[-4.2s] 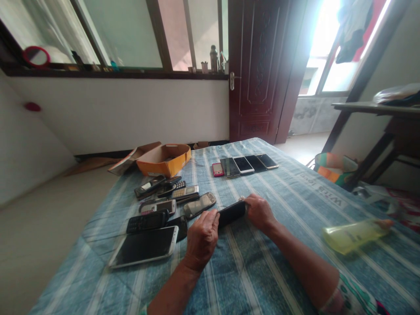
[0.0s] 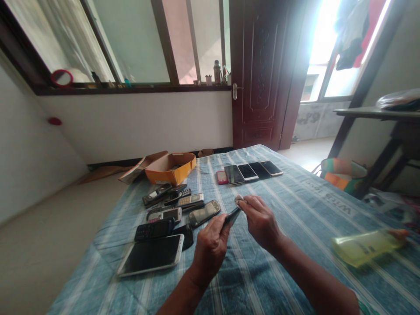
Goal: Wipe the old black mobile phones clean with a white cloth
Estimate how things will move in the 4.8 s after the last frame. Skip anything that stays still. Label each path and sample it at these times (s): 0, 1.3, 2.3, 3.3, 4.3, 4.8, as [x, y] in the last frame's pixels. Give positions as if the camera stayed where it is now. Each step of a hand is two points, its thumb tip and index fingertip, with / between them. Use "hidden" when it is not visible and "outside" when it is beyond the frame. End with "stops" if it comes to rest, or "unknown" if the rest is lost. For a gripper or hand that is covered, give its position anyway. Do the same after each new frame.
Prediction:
black smartphone: [230, 219] [228, 223] [227, 220] [223, 228] [224, 230] [227, 228]
small white cloth: [238, 200] [234, 206] [235, 206] [232, 213] [222, 224] [219, 229]
left hand: [230, 223]/[232, 217] [229, 223]/[231, 217] [226, 223]/[230, 217] [219, 230]/[222, 224] [220, 237]/[224, 230] [220, 238]/[224, 231]
right hand: [245, 208]/[234, 204] [245, 214]/[231, 209] [243, 213]/[231, 207] [238, 218]/[230, 221] [226, 236]/[222, 238] [225, 239]/[220, 240]

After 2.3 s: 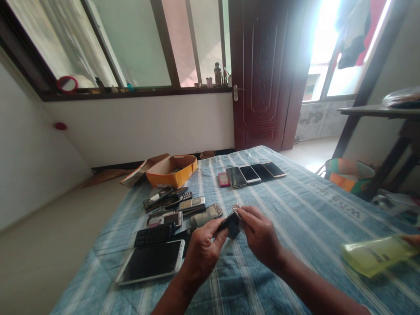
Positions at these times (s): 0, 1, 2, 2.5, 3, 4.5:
black smartphone: [229, 226] [225, 234] [226, 235] [229, 234] [232, 230] [233, 229]
small white cloth: [237, 211] [234, 217] [223, 230] [220, 235] [218, 237] [247, 219]
left hand: [228, 229]/[232, 223] [220, 236]/[224, 230] [222, 243]/[226, 235] [221, 244]/[225, 236] [221, 245]/[226, 239] [227, 239]/[229, 234]
right hand: [246, 218]/[232, 212] [240, 223]/[232, 227] [228, 242]/[224, 244] [227, 246]/[221, 246] [226, 248]/[220, 249] [251, 220]/[241, 215]

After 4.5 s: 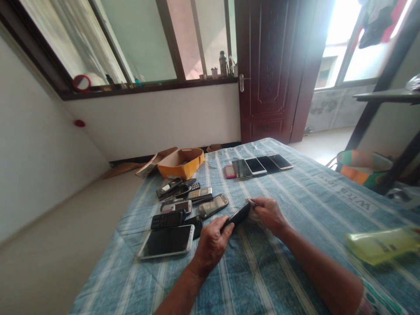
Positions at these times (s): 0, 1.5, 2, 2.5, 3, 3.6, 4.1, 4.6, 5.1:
black smartphone: [238, 216] [246, 209] [246, 210] [246, 210] [245, 209] [246, 205] [239, 214] [226, 229] [227, 213]
small white cloth: [251, 207] [249, 203] [249, 203] [251, 207] [251, 208] [252, 191] [243, 200] [225, 213] [224, 201]
left hand: [232, 224]/[234, 220] [242, 214]/[241, 218] [241, 214]/[241, 219] [242, 213]/[241, 218] [242, 213]/[241, 218] [245, 206]/[249, 202] [241, 210]/[244, 204] [226, 225]/[231, 215] [225, 210]/[231, 202]
right hand: [255, 208]/[245, 204] [255, 208]/[246, 206] [255, 208]/[245, 204] [256, 207]/[246, 204] [256, 207]/[246, 205] [259, 200]/[249, 194] [251, 211]/[239, 203] [235, 227]/[221, 220] [235, 210]/[222, 205]

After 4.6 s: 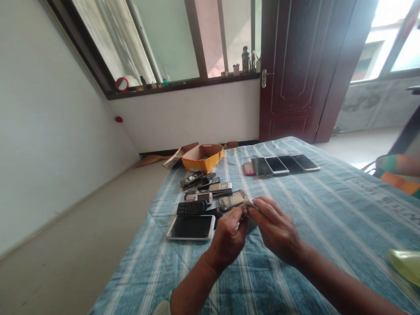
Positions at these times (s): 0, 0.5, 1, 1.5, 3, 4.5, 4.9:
black smartphone: [248, 220] [248, 205] [247, 203] [251, 202] [254, 200] stops
small white cloth: [248, 205] [247, 193] [245, 192] [252, 186] [254, 184] [256, 186] [260, 182]
left hand: [248, 216]/[253, 208] [247, 202]/[252, 195] [249, 200]/[252, 193] [251, 198]/[254, 197] stops
right hand: [258, 219]/[245, 211] [257, 203]/[245, 197] [254, 201]/[244, 197] [259, 196]/[250, 192] [260, 192]/[251, 189] [261, 193]/[252, 192] [270, 188]/[257, 187]

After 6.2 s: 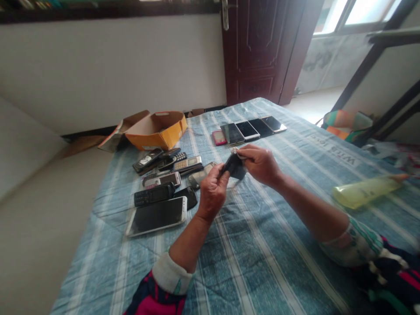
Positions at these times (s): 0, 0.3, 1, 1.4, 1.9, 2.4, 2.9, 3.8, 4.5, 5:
black smartphone: [232, 167] [228, 171] [225, 178] [223, 180] [223, 183] [227, 181] [225, 183] [222, 188] [224, 184] [224, 187]
small white cloth: [236, 152] [230, 158] [232, 167] [228, 167] [224, 173] [233, 166] [221, 176] [227, 174] [215, 184] [226, 173]
left hand: [229, 173]/[228, 165] [222, 181]/[221, 171] [217, 187]/[220, 180] [219, 189]/[220, 186] [220, 191]/[221, 186] [222, 186]/[221, 177] [220, 187]/[221, 179] [218, 190]/[220, 184] stops
right hand: [247, 159]/[233, 158] [239, 164]/[227, 165] [239, 170]/[232, 174] [238, 171]/[229, 174] [232, 177]/[228, 183] [239, 170]/[236, 175] [227, 183]/[225, 187] [230, 179]/[226, 182] [224, 190]/[216, 189] [233, 178]/[225, 180]

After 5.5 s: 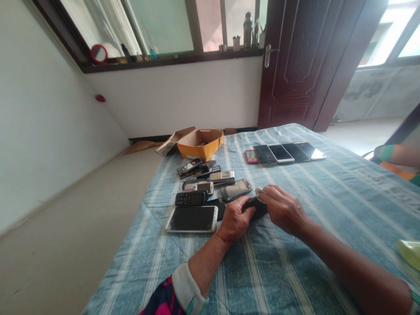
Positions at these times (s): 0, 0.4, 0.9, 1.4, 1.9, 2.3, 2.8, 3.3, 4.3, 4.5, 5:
small white cloth: [259, 192] [252, 198] [271, 187] [267, 191] [273, 189] [261, 190] [268, 191] [264, 193] [279, 188] [276, 185] [263, 192]
left hand: [254, 209]/[258, 204] [254, 206]/[256, 207] [253, 209]/[255, 202] [254, 210]/[256, 204] [253, 211]/[256, 204] [253, 210]/[256, 203] [253, 212]/[255, 205] [253, 213]/[256, 208] [253, 212]/[256, 209] [252, 210]/[254, 206] [248, 208]/[247, 204]
right hand: [267, 197]/[258, 200] [260, 206]/[251, 206] [276, 190]/[269, 193] [274, 194]/[268, 198] [280, 194]/[274, 197] [270, 195]/[261, 200] [276, 194]/[268, 198] [273, 197]/[264, 202] [286, 192]/[276, 189] [285, 193]/[273, 185] [276, 203]/[260, 189]

